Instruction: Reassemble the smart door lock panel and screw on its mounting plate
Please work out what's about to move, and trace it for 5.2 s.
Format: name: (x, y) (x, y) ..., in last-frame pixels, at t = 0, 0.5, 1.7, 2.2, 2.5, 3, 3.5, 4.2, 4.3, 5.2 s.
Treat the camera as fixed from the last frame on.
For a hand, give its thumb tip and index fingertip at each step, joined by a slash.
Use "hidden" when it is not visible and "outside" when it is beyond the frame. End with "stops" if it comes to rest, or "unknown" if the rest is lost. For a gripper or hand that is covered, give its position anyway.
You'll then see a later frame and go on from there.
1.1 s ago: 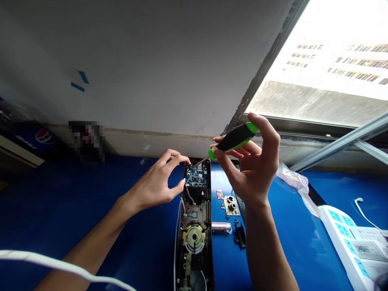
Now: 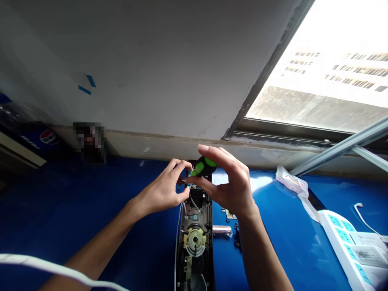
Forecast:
green and black screwdriver: (202, 167) (203, 169) (208, 174) (205, 169) (206, 171) (199, 178) (195, 187) (204, 175) (205, 174) (244, 180)
right hand: (195, 174)/(199, 145) (212, 172)/(202, 150) (205, 178)/(207, 157) (213, 174)/(203, 151) (213, 174)/(207, 151) (205, 182)/(201, 155) (195, 191)/(190, 172) (200, 181)/(199, 159) (201, 180)/(200, 158) (230, 177)/(237, 140)

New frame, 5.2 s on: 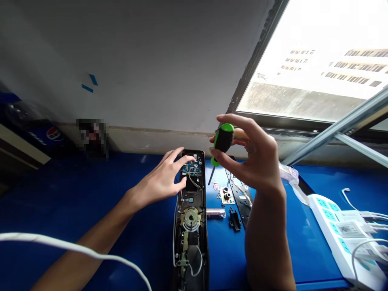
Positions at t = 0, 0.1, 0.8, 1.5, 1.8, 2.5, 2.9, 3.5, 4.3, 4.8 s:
green and black screwdriver: (220, 145) (222, 152) (232, 194) (216, 219) (216, 214) (214, 216) stops
left hand: (186, 178)/(194, 160) (188, 179)/(199, 165) (194, 192)/(199, 190) (213, 206)/(216, 203) (212, 202)/(216, 200) (213, 202)/(215, 202) (216, 205)/(218, 204) (185, 175)/(194, 175) (183, 193)/(191, 199) (186, 201)/(191, 211)
right hand: (216, 154)/(217, 119) (217, 159)/(214, 131) (226, 196)/(229, 190) (212, 213)/(213, 206) (212, 211)/(214, 206) (216, 203)/(219, 204) (232, 195)/(229, 191) (218, 185)/(219, 180) (191, 223)/(191, 221) (191, 223)/(191, 221)

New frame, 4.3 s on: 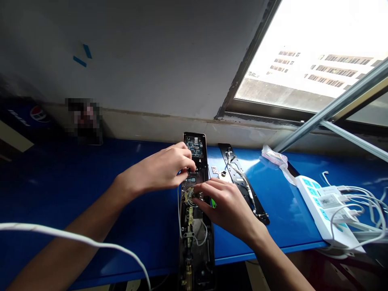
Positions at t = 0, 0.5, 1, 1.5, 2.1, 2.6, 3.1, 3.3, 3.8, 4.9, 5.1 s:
small pink circuit module: (215, 171) (215, 171) (215, 171) (215, 171) hidden hidden (215, 167) (213, 163) (201, 161) (194, 164) (194, 164)
left hand: (187, 170)/(195, 176) (190, 177)/(195, 186) (190, 179)/(196, 188) (197, 182)/(198, 190) (213, 182)/(215, 185) (211, 175)/(214, 182) (208, 175)/(214, 181) (206, 168)/(214, 170) (189, 155)/(191, 164) (188, 155)/(194, 160) (188, 155)/(195, 160)
right hand: (196, 197)/(195, 196) (195, 198)/(195, 197) (196, 199)/(194, 195) (195, 199)/(197, 196) (212, 196)/(208, 195) (222, 177)/(220, 178) (209, 167)/(208, 161) (209, 164)/(209, 158) (203, 164)/(200, 160) (197, 164)/(196, 161) (196, 166)/(197, 160)

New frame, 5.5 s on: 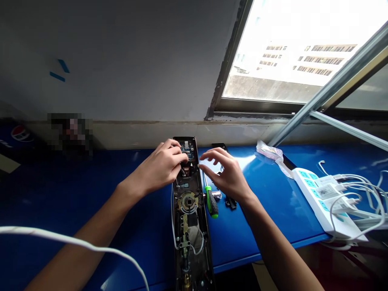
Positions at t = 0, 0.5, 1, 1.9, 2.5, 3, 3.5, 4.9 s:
black plastic bracket: (230, 202) (232, 194) (224, 177) (184, 170) (186, 173) (184, 173) (184, 173) hidden
short white connector cable: (182, 171) (184, 169) (184, 169) (184, 169) (184, 169) (184, 169) (184, 167) (182, 161)
left hand: (180, 161)/(187, 165) (218, 195)/(225, 197) (200, 172)/(207, 174) (178, 155)/(183, 164) (184, 158)/(191, 167) (164, 149)/(171, 151) (172, 181)/(170, 180) (172, 163)/(174, 154)
right hand: (200, 167)/(200, 162) (229, 195)/(231, 191) (219, 182)/(221, 175) (184, 178)/(188, 172) (193, 178)/(193, 170) (191, 156)/(189, 154) (179, 158)/(175, 158) (178, 165)/(179, 160)

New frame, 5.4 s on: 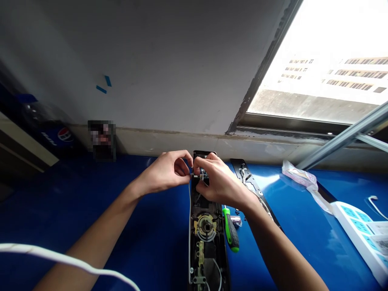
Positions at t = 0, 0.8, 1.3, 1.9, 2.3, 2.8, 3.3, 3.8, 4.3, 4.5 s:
short white connector cable: (201, 178) (201, 178) (202, 180) (201, 179) hidden hidden hidden (209, 186) stops
left hand: (192, 179)/(193, 169) (196, 176)/(192, 171) (193, 177)/(190, 166) (194, 176)/(190, 168) (195, 179)/(189, 168) (194, 183)/(190, 173) (199, 206)/(193, 182) (200, 258)/(191, 210) (202, 260)/(190, 217) (202, 259)/(190, 218)
right hand: (204, 183)/(197, 177) (199, 178)/(195, 181) (200, 177)/(195, 181) (198, 176)/(196, 183) (196, 177)/(199, 188) (199, 178)/(198, 187) (212, 188)/(195, 183) (220, 283)/(217, 281) outside outside

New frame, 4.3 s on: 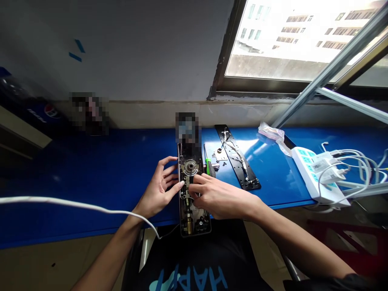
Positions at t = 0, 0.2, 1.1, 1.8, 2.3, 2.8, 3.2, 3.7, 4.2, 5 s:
left hand: (185, 182)/(176, 160) (185, 182)/(176, 161) (195, 133)/(200, 132) (191, 124)/(195, 122) (190, 125)/(194, 125) stops
right hand: (200, 202)/(204, 209) (200, 206)/(203, 210) (202, 147)/(201, 146) (203, 139)/(200, 136) (199, 136)/(198, 136) (198, 135)/(198, 137) (197, 135)/(196, 138) (197, 132)/(201, 132) (196, 130)/(197, 126) (196, 130)/(199, 124)

